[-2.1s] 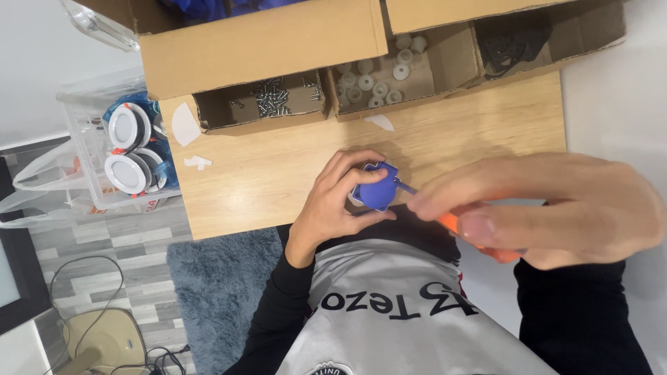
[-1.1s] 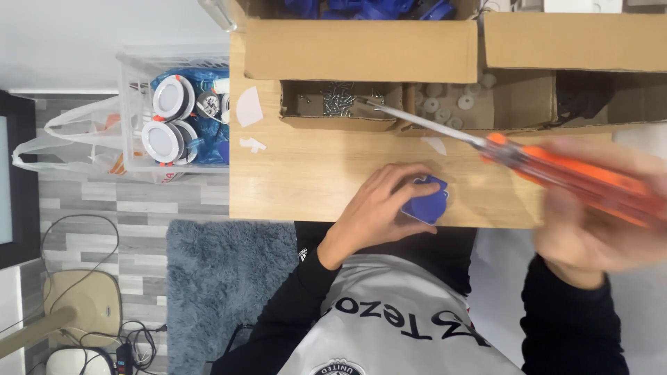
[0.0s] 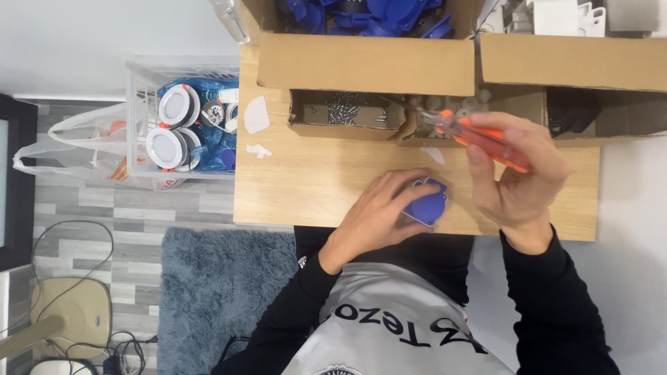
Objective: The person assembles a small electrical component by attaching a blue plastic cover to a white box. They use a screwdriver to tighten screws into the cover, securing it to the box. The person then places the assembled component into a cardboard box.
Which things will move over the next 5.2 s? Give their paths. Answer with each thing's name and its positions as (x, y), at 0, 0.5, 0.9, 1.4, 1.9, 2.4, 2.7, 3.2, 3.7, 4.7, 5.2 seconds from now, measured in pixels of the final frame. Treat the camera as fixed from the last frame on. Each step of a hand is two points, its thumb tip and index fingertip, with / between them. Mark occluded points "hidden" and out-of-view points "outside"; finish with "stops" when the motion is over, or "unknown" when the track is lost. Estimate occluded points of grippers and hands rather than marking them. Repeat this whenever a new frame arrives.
orange-handled screwdriver: (461, 129) (534, 158) (573, 194) (574, 205) (588, 206) (597, 238) (586, 224) (561, 235) (568, 229) (559, 228) (553, 232)
small metal screw: (445, 195) (450, 198) (450, 198) (450, 198) (450, 198) (443, 196) (435, 194) stops
small metal screw: hidden (390, 116) (388, 154) (395, 170) (410, 192) (449, 233) (454, 218) (457, 217) (467, 216) (466, 216) (461, 217)
left hand: (433, 228)/(436, 187) (411, 211)/(401, 166) (387, 174)/(384, 150) (393, 173)/(400, 166) (403, 192)/(413, 186) (416, 225)/(443, 207) (433, 233)/(439, 206) (435, 245)/(439, 207) stops
right hand: (477, 144)/(504, 131) (581, 176)/(634, 167) (640, 214)/outside (635, 222)/outside (657, 219)/(635, 192) outside/(619, 202) (628, 239)/(599, 196) (602, 243)/(554, 217) (546, 250)/(652, 198) (579, 272)/(621, 228) (539, 252)/(594, 222)

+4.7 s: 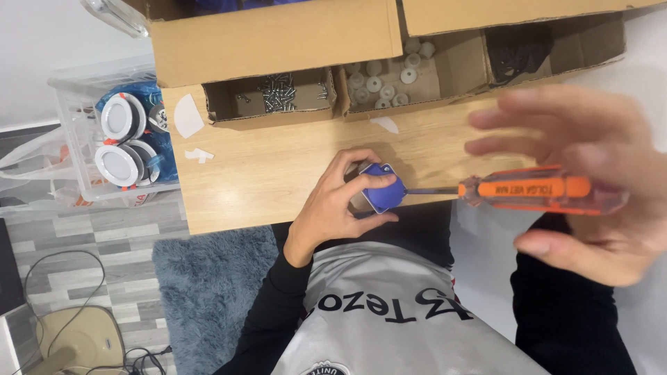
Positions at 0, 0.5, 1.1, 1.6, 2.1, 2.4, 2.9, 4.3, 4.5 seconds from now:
orange-handled screwdriver: (500, 190) (497, 194) (500, 198) (495, 199) (498, 211) (492, 208) (492, 206) (494, 189) (485, 192)
right hand: (526, 234)/(561, 180) (489, 216)/(535, 178) (549, 198)/(475, 172) (487, 210)/(563, 205) (556, 207)/(473, 195) (518, 225)/(497, 207) (450, 229)/(528, 186) (487, 209)/(494, 173) (505, 175)/(476, 208)

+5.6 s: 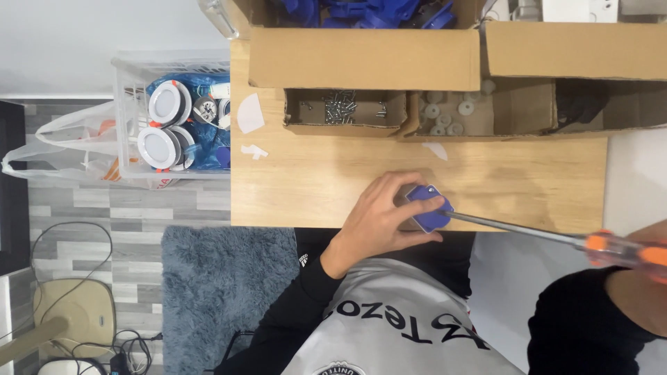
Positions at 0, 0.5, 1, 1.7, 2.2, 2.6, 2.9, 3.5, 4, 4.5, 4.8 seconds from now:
orange-handled screwdriver: (604, 247) (460, 143) (444, 120) (586, 239) (590, 253) (581, 237) (589, 231) (596, 226) (565, 239) (549, 233) (554, 236)
white box with blue cover: (428, 208) (433, 199) (422, 184) (424, 188) (424, 188) (424, 188) (424, 188) (420, 209) (422, 210) (423, 202) (423, 201)
small metal screw: (430, 190) (418, 184) (417, 163) (420, 171) (420, 171) (420, 171) (420, 171) (413, 224) (417, 224) (412, 215) hidden
small metal screw: hidden hidden hidden (404, 189) (424, 213) (423, 211) (416, 223) (451, 217) (459, 213) (452, 214) (465, 213)
left hand: (442, 239)/(439, 202) (426, 212)/(432, 188) (433, 218)/(413, 177) (397, 211)/(395, 185) (419, 214)/(423, 203) (416, 210)/(423, 202) (439, 239)/(443, 215) (440, 232)/(439, 199) (444, 233)/(440, 198) (433, 223)/(444, 195) (428, 219)/(445, 194)
right hand: (627, 235)/(626, 215) (456, 161)/(471, 133) (451, 132)/(481, 112) (645, 262)/outside (650, 275)/outside (634, 248)/outside (654, 237)/(638, 220) (656, 234)/(629, 208) (575, 253)/(550, 210) (552, 223)/(593, 246) (552, 264)/(565, 222)

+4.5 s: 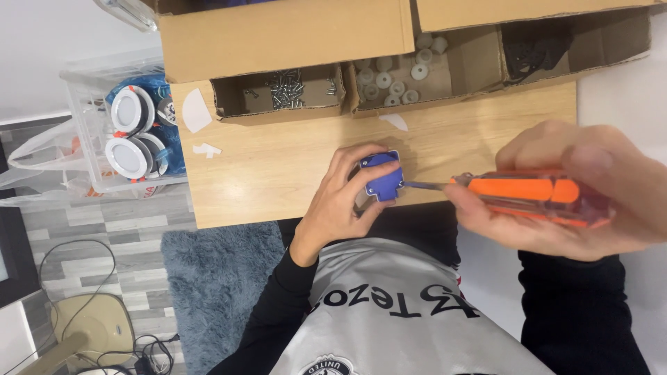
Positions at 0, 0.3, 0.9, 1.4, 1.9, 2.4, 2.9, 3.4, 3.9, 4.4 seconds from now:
orange-handled screwdriver: (500, 192) (491, 196) (486, 205) (486, 190) (485, 195) (494, 193) (491, 194) (488, 195) (472, 200) (472, 201)
right hand: (503, 180)/(543, 199) (495, 225)/(496, 179) (494, 188)/(548, 219) (497, 201)/(483, 174) (514, 185)/(503, 200) (527, 210)/(496, 184) (483, 184)/(572, 186) (519, 216)/(472, 167) (460, 208)/(512, 211) (482, 226)/(472, 194)

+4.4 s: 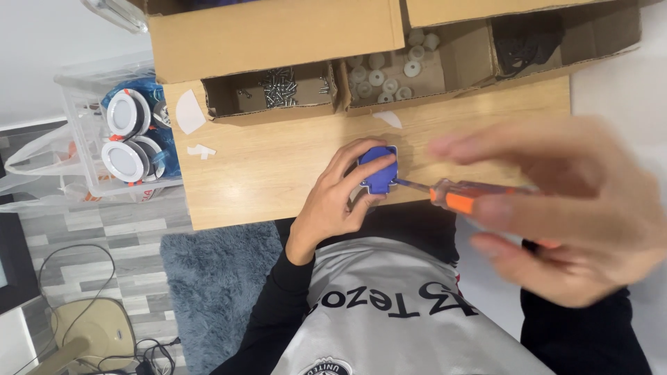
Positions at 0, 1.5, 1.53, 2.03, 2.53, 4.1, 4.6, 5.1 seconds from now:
orange-handled screwdriver: (461, 199) (466, 197) (466, 197) (471, 212) (453, 198) (436, 134) (355, 104) (415, 129)
left hand: (381, 188)/(390, 158) (381, 189)/(391, 158) (381, 189)/(391, 158) (380, 189)/(390, 159) (381, 189)/(391, 158) (382, 196)/(389, 161) (389, 198)/(387, 151) (389, 202)/(382, 153)
right hand: (472, 224)/(460, 193) (424, 195)/(485, 187) (425, 191)/(489, 193) (505, 218)/(463, 199) (433, 211)/(457, 204) (461, 161)/(470, 138) (356, 123)/(381, 113) (435, 146)/(480, 137)

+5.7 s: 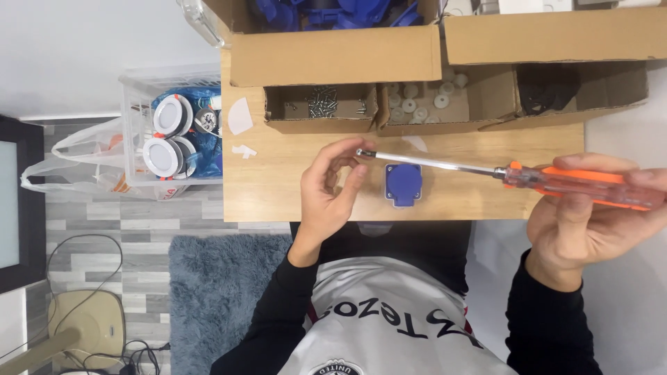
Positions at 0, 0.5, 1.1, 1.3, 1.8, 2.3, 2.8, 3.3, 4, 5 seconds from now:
orange-handled screwdriver: (526, 177) (529, 182) (539, 180) (549, 178) (559, 134) (512, 129) (496, 113) (509, 132) (488, 135) (488, 140)
small metal screw: (360, 152) (361, 165) (383, 178) (391, 184) (436, 161) (445, 159) (438, 169) (442, 190) (434, 193) (433, 211)
left hand: (363, 166)/(360, 141) (363, 168)/(368, 157) (372, 178)/(384, 173) (405, 199)/(397, 167) (423, 206)/(408, 159) (417, 202)/(410, 157) (416, 204)/(409, 159) (408, 205)/(410, 161) (407, 208)/(412, 164) (409, 214)/(411, 168)
right hand: (580, 185)/(633, 176) (574, 190)/(630, 178) (574, 189)/(643, 155) (606, 188)/(588, 158) (575, 136)/outside (511, 151)/(558, 65) (456, 112)/(527, 48) (521, 146)/(524, 89) (423, 129)/(512, 123) (441, 121)/(497, 90)

